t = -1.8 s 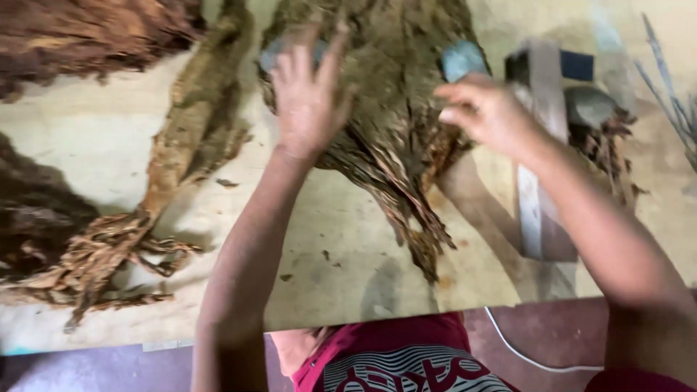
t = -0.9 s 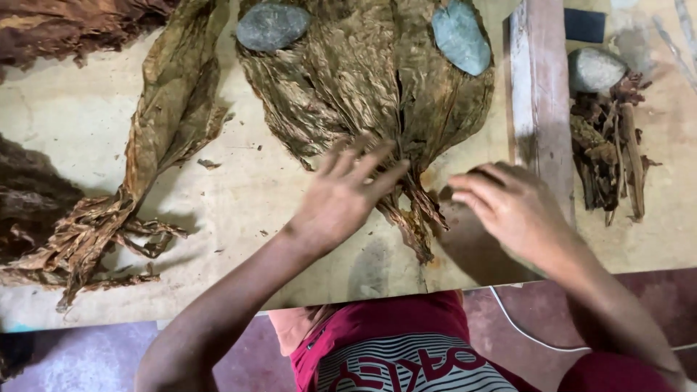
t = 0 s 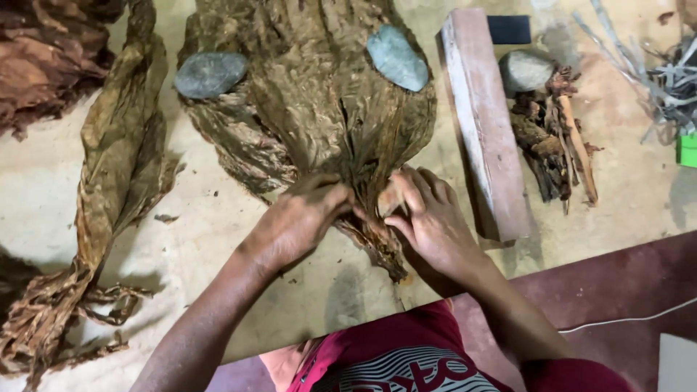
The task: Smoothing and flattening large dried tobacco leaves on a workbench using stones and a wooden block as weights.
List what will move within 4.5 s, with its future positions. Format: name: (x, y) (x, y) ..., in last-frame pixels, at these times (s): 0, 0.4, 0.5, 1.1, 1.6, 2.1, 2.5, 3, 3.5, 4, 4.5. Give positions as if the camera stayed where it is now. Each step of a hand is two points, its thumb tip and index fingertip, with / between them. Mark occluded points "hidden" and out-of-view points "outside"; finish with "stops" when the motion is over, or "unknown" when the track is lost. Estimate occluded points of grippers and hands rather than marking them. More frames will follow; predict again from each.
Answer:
long wooden block: (486, 125) (486, 125) (486, 125) (486, 125) (486, 125) (486, 125) (486, 125) (488, 102) (500, 75) (531, 69) (328, 168)
left hand: (352, 208)/(355, 196) (351, 227)/(367, 206) (352, 225)/(366, 202) (372, 239)/(371, 202) (366, 231)/(374, 213) (395, 240)/(390, 209) (396, 231)/(384, 179) (404, 250)/(393, 185) (402, 245)/(389, 184) (415, 255)/(387, 188) (413, 264)/(386, 201)
right hand: (384, 219)/(395, 171) (392, 207)/(403, 171) (400, 200)/(406, 174) (439, 196)/(424, 189) (418, 206)/(403, 200) (434, 211)/(413, 208) (425, 211)/(406, 206) (458, 179)/(470, 146) (497, 138)/(512, 95) (518, 123)/(562, 85) (386, 191)/(375, 153)

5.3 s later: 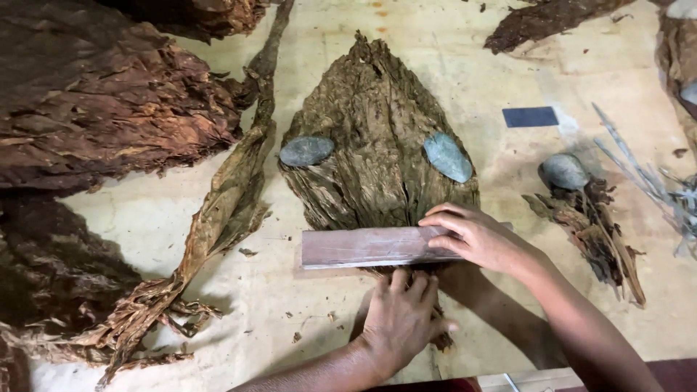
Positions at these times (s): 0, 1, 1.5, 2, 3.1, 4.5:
left hand: (457, 326)/(430, 278) (424, 163)/(402, 138) (425, 161)/(406, 134) (407, 116)/(351, 81) (378, 86)/(378, 84) (377, 101)/(374, 80)
right hand: (431, 244)/(420, 228) (375, 90)/(390, 88) (391, 76)/(399, 43) (404, 91)/(409, 80) (433, 94)/(438, 72) (432, 88)/(432, 84)

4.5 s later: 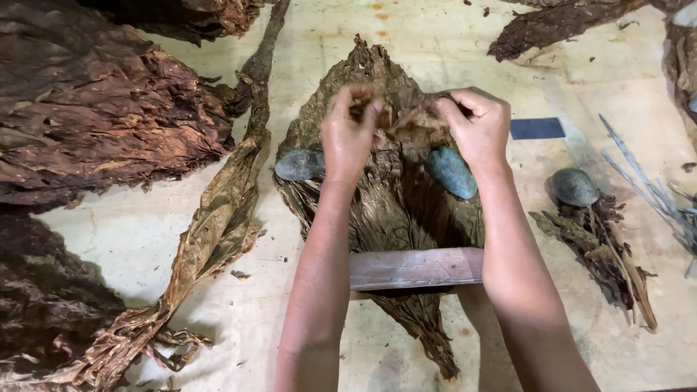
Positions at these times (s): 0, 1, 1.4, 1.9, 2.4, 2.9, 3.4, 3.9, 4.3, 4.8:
spread olive-brown tobacco leaf: (389, 174) (387, 174) (386, 180) (382, 172) (377, 175) (376, 184) stops
left hand: (377, 113)/(374, 91) (369, 92)/(362, 85) (425, 158)/(418, 171) (424, 166)/(412, 149) (409, 170)/(400, 149) (410, 173)/(399, 152) (409, 175)/(401, 151) (419, 179)/(408, 152) (408, 178)/(399, 154) (412, 178)/(402, 153)
right hand: (436, 100)/(436, 96) (441, 95)/(445, 89) (451, 105)/(451, 95) (426, 91)/(425, 83) (381, 108)/(376, 96) (344, 99)/(348, 79) (331, 77)/(345, 54) (541, 129)/(553, 126) (546, 203)/(570, 183) (533, 189)/(547, 163)

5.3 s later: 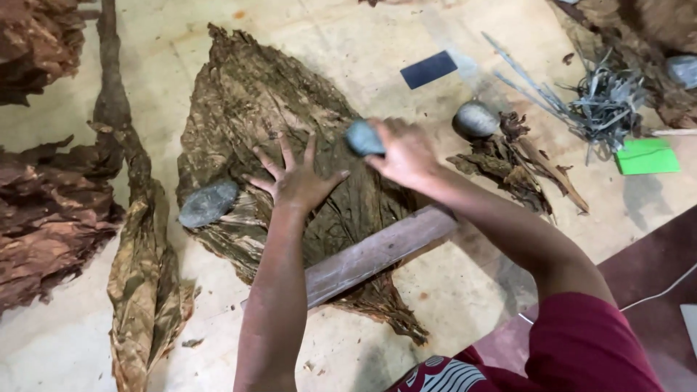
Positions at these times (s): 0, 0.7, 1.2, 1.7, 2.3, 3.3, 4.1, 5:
blue-green stone: (372, 139) (423, 119) (423, 119) (418, 117) (271, 121) (225, 54) stops
round grey stone: (477, 120) (472, 116) (368, 141) (370, 146) stops
left hand: (350, 172)/(314, 136) (350, 172)/(312, 135) (350, 173)/(311, 134) (346, 176)/(312, 140) (345, 177)/(312, 146) (334, 175)/(307, 146) (338, 176)/(310, 148) (324, 192)/(310, 150)
right hand: (364, 156)/(370, 120) (463, 132)/(471, 100) (362, 158)/(353, 129) (411, 137)/(426, 99) (288, 128)/(275, 104) (245, 63)/(226, 36) (273, 75)/(284, 70) (248, 58)/(229, 48)

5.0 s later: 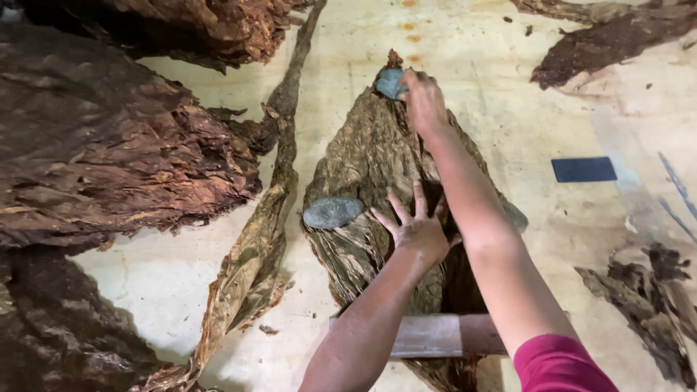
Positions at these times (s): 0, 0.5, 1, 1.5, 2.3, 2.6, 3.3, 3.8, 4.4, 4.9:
long golden-brown tobacco leaf: (254, 250) (254, 250) (254, 250) (254, 250) (254, 250) (254, 250) (254, 250) (254, 250) (220, 262) (145, 256)
left hand: (446, 244)/(445, 198) (474, 237)/(454, 193) (431, 201)/(425, 180) (398, 188)/(392, 163) (440, 200)/(429, 181) (435, 250)/(422, 223) (399, 264)/(400, 250) (285, 281)/(285, 253) (153, 297)/(160, 301) (16, 318)/outside
right hand: (415, 96)/(404, 82) (441, 106)/(434, 94) (463, 201)/(464, 201) (414, 209)/(426, 168) (406, 224)/(413, 180) (408, 207)/(433, 157) (388, 202)/(413, 165) (381, 211)/(391, 170) (374, 226)/(387, 186) (377, 226)/(382, 188)

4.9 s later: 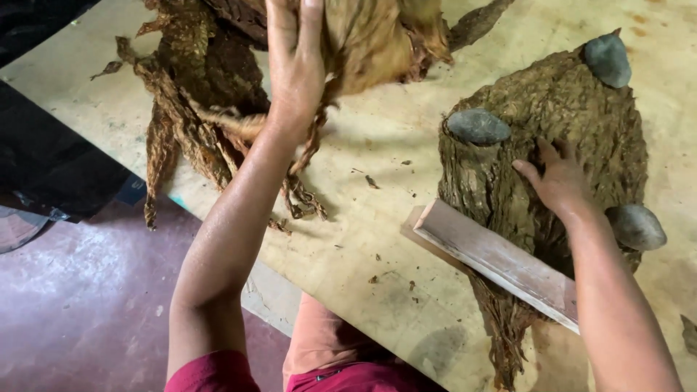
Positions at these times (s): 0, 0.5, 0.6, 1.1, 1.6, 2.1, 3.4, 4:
long golden-brown tobacco leaf: (370, 38) (478, 52) (487, 57) (501, 68) (625, 100) outside (590, 159) (561, 146)
right hand: (516, 158)/(537, 134) (434, 166)/(440, 114) (430, 166)/(441, 118) (544, 115)/(539, 119) outside outside (605, 291)/(603, 265) (614, 200)/(628, 211)

